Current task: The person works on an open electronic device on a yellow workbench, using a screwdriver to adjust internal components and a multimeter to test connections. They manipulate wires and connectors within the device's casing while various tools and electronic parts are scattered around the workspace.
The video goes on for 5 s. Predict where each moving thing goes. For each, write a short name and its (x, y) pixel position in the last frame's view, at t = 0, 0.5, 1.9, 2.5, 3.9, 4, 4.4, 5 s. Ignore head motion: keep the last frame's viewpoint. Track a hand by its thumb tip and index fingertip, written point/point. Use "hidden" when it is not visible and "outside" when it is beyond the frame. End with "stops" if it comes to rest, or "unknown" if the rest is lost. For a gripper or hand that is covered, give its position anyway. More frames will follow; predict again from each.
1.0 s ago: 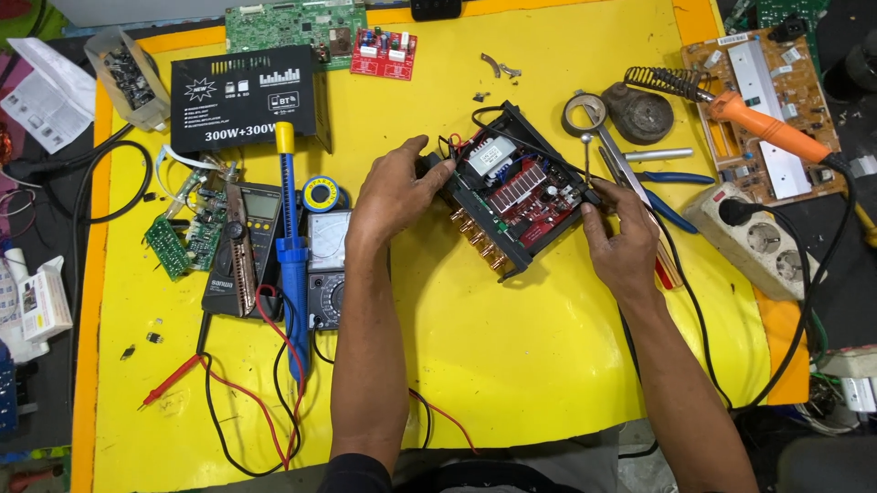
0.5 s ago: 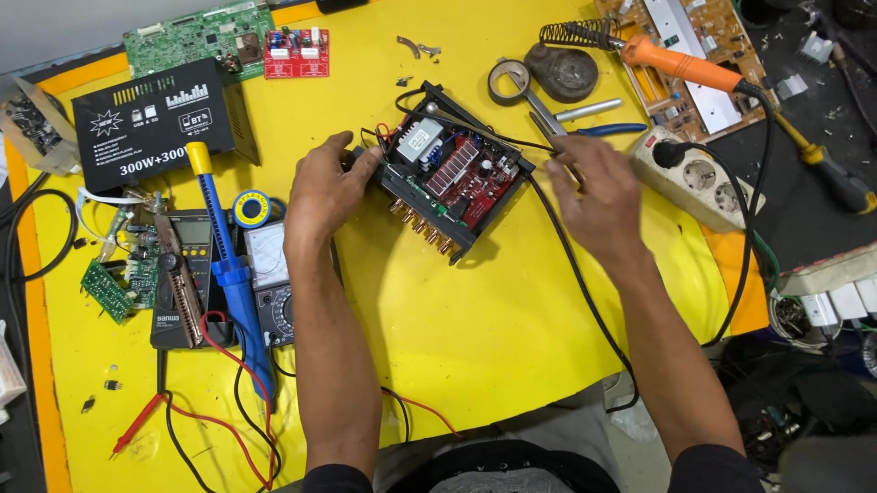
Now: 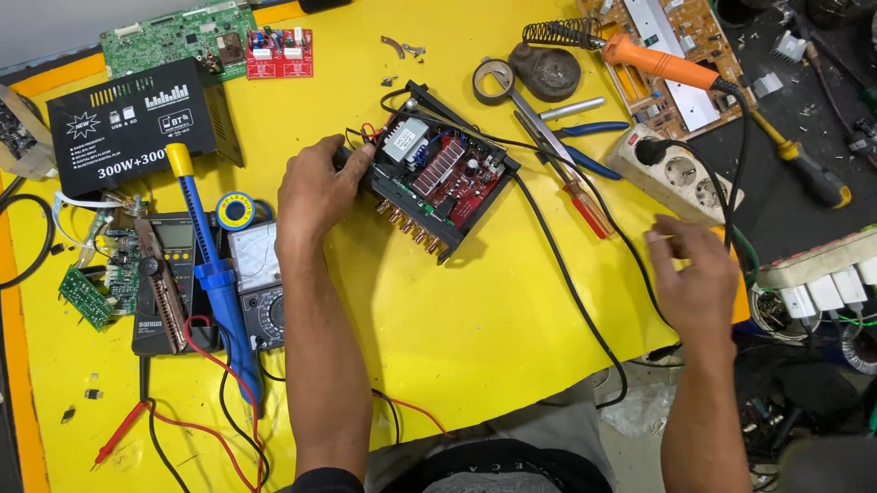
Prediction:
black power cord with plug: (630, 249) (600, 231) (626, 269) (658, 264) (606, 272) (603, 271) (596, 263) (595, 257)
left hand: (370, 148)/(347, 155) (367, 145)/(341, 138) (586, 223)/(555, 233) (594, 233)/(579, 194) (536, 254)/(551, 207) (532, 262)/(562, 203) (488, 276)/(482, 270) (329, 151)/(333, 150)
right hand: (651, 237)/(660, 217) (610, 236)/(603, 230) (708, 356)/(704, 317) (828, 242)/(823, 227) (693, 166)/(702, 167) (694, 163)/(704, 166) (696, 160)/(709, 166) (695, 156)/(710, 166)

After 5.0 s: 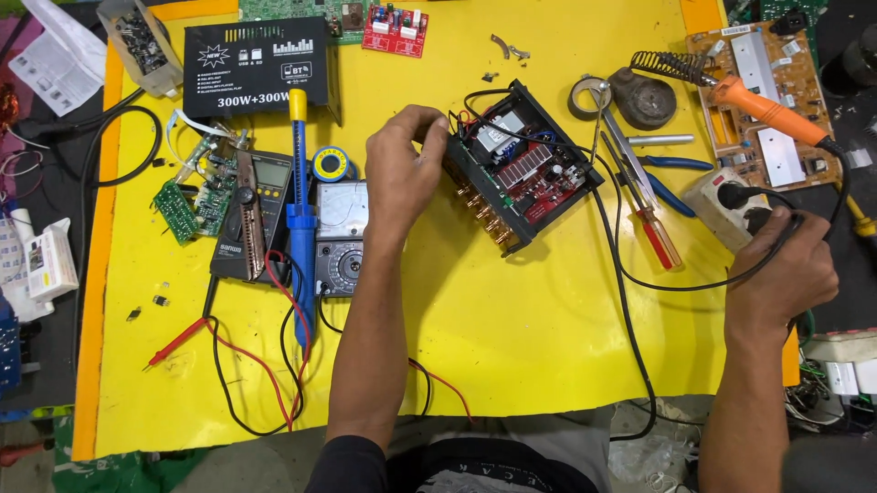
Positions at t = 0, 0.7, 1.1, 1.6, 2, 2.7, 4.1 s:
black power cord with plug: (651, 286) (655, 288) (656, 286) (659, 305) (612, 293) (625, 285) (629, 287)
left hand: (444, 124)/(443, 125) (446, 131)/(442, 141) (449, 121)/(442, 134) (445, 126)/(453, 137) (463, 121)/(464, 111) (460, 131)/(465, 120) (456, 137)/(459, 131)
right hand: (780, 208)/(793, 221) (784, 206)/(797, 218) (783, 206)/(796, 217) (809, 250)/(811, 233) (599, 172)/(614, 150) (601, 164)/(598, 152) (602, 171)/(606, 159)

